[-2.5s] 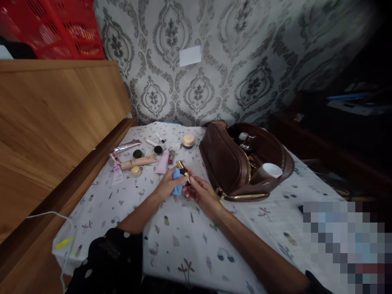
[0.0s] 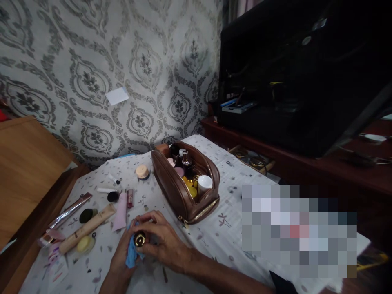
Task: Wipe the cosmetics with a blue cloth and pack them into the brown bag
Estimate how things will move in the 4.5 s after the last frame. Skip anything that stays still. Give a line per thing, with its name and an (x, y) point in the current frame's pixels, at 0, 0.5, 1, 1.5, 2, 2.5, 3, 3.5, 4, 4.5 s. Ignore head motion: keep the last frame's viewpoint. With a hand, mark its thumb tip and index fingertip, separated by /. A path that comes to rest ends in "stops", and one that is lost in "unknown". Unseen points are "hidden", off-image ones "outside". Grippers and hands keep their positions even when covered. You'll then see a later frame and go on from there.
blue cloth: (131, 249) (147, 224) (169, 208) (170, 207) (170, 207) (170, 207) (166, 207) (166, 210) (170, 218) (156, 219)
small gold-capped cosmetic bottle: (141, 239) (157, 197) (177, 145) hidden hidden hidden hidden hidden hidden hidden
pink lip gloss with pale cap: (130, 198) (130, 198) (130, 198) (130, 198) (130, 198) (130, 198) (130, 198) (130, 198) (130, 198) (136, 208)
left hand: (139, 226)/(139, 226) (159, 218)/(159, 207) (171, 209)/(184, 195) (170, 210)/(183, 195) (171, 210)/(184, 196) (172, 209)/(184, 195) (169, 209)/(183, 196) (168, 210)/(182, 197) (170, 218)/(178, 199) (130, 197)/(133, 193)
right hand: (133, 254)/(129, 232) (157, 208)/(156, 204) (180, 146)/(178, 143) (175, 155)/(171, 151) (174, 157)/(173, 157) (178, 154)/(175, 156) (177, 155)/(177, 156) (179, 147)/(178, 151) (174, 175)/(167, 177) (147, 251)/(137, 256)

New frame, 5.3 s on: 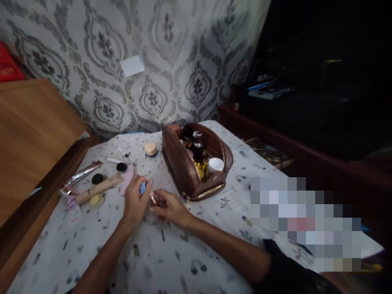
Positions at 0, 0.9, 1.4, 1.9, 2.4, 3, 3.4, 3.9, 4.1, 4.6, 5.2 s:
blue cloth: (143, 188) (146, 201) (144, 201) (143, 195) (146, 201) (139, 204) (143, 204) (142, 200) stops
pink lip gloss with pale cap: (153, 200) (154, 198) (158, 193) (156, 198) (159, 197) (155, 194) (156, 194) (156, 194) (156, 192) (157, 196) (158, 192)
left hand: (151, 179)/(148, 189) (149, 182)/(152, 188) (150, 183)/(151, 189) (135, 180)/(141, 179) (151, 192)/(151, 192) (146, 199)/(146, 196) (150, 200)/(150, 197) (147, 194)/(148, 192) stops
right hand: (146, 209)/(149, 198) (150, 207)/(152, 198) (151, 198)/(155, 193) (152, 193)/(159, 197) (154, 191)/(160, 194) (151, 196)/(153, 190) (152, 194)/(157, 191) (148, 204)/(149, 197) (149, 201)/(149, 191) (147, 205)/(155, 197) (149, 201)/(154, 196)

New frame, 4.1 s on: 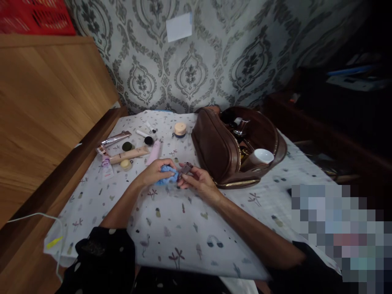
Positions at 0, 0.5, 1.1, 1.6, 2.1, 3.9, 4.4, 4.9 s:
blue cloth: (168, 174) (170, 175) (171, 174) (165, 179) (216, 144) (221, 153) (218, 155) (217, 154)
pink lip gloss with pale cap: (184, 170) (185, 173) (187, 170) (192, 168) (291, 124) hidden hidden hidden
left hand: (177, 173)/(175, 172) (179, 172)/(178, 171) (179, 172)/(177, 170) (177, 174)/(176, 171) (217, 148)/(233, 140) (220, 153)/(236, 142) (215, 155)/(236, 140) (215, 155)/(232, 140)
right hand: (181, 175)/(177, 167) (178, 178)/(183, 174) (180, 175)/(183, 172) (187, 169)/(187, 167) (282, 127)/(281, 116) unknown

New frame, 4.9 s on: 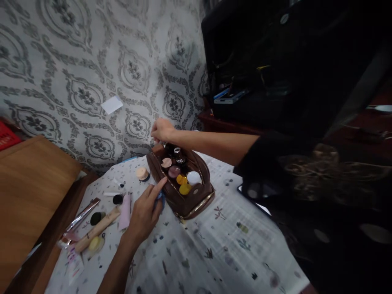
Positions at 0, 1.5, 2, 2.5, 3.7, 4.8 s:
blue cloth: (159, 196) hidden hidden (48, 247) (133, 247) (142, 242)
round pink compact: (67, 241) (67, 241) (65, 237) (62, 232) (147, 244) (153, 265)
left hand: (159, 198)/(166, 179) (117, 207)/(119, 197) (66, 232)/(58, 233) (58, 236)/(54, 230) (135, 215)/(139, 229) (146, 226)/(147, 239)
right hand: (148, 134)/(150, 136) (140, 256)/(147, 261) (140, 258)/(148, 264) (140, 257)/(147, 263) (145, 273)/(142, 224) (154, 266)/(147, 238)

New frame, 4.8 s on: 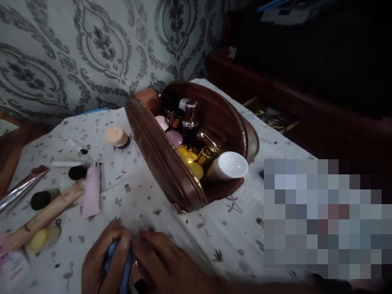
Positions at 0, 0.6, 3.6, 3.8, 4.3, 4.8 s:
blue cloth: (118, 263) (120, 266) (151, 204) (149, 203) (153, 203) (156, 198)
round pink compact: (138, 276) (138, 257) (183, 148) (179, 150) (188, 180) (191, 182)
left hand: (125, 234)/(128, 247) (120, 228)/(128, 229) (162, 202)/(181, 177) (162, 200)/(177, 177) (172, 197)/(181, 176) (174, 197)/(182, 176)
right hand: (139, 276)/(128, 242) (137, 278)/(127, 238) (187, 157)/(185, 155) (180, 159)/(181, 157) (193, 188)/(197, 183) (199, 191)/(207, 177)

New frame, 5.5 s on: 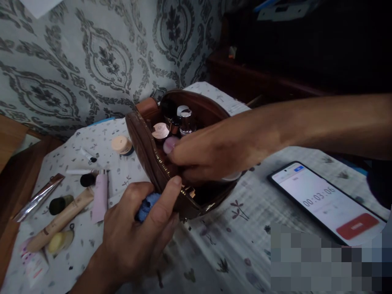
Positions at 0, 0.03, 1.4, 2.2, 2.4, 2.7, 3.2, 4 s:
blue cloth: (148, 207) (148, 207) (121, 274) (128, 255) (129, 252) (131, 249) (128, 263) (179, 234)
left hand: (163, 205)/(176, 181) (163, 205)/(176, 181) (125, 271)/(135, 247) (131, 238)/(136, 227) unknown
right hand: (176, 168)/(194, 176) (175, 163)/(192, 173) (184, 176)/(179, 188) (149, 110)/(142, 115) (151, 121)/(145, 121) unknown

